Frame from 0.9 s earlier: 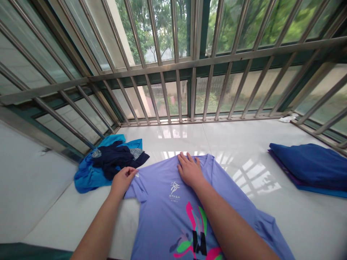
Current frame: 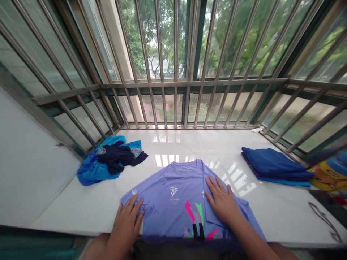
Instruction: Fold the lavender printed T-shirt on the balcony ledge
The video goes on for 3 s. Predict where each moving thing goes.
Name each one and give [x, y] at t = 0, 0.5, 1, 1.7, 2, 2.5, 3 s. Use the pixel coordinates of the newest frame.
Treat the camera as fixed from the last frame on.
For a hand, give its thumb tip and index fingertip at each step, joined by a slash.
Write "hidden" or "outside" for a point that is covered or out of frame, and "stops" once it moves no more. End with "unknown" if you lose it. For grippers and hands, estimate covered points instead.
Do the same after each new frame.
left hand: [140, 211]/[144, 200] [159, 173]/[162, 174] [174, 170]/[173, 171] [174, 169]/[170, 173] [171, 168]/[170, 170] stops

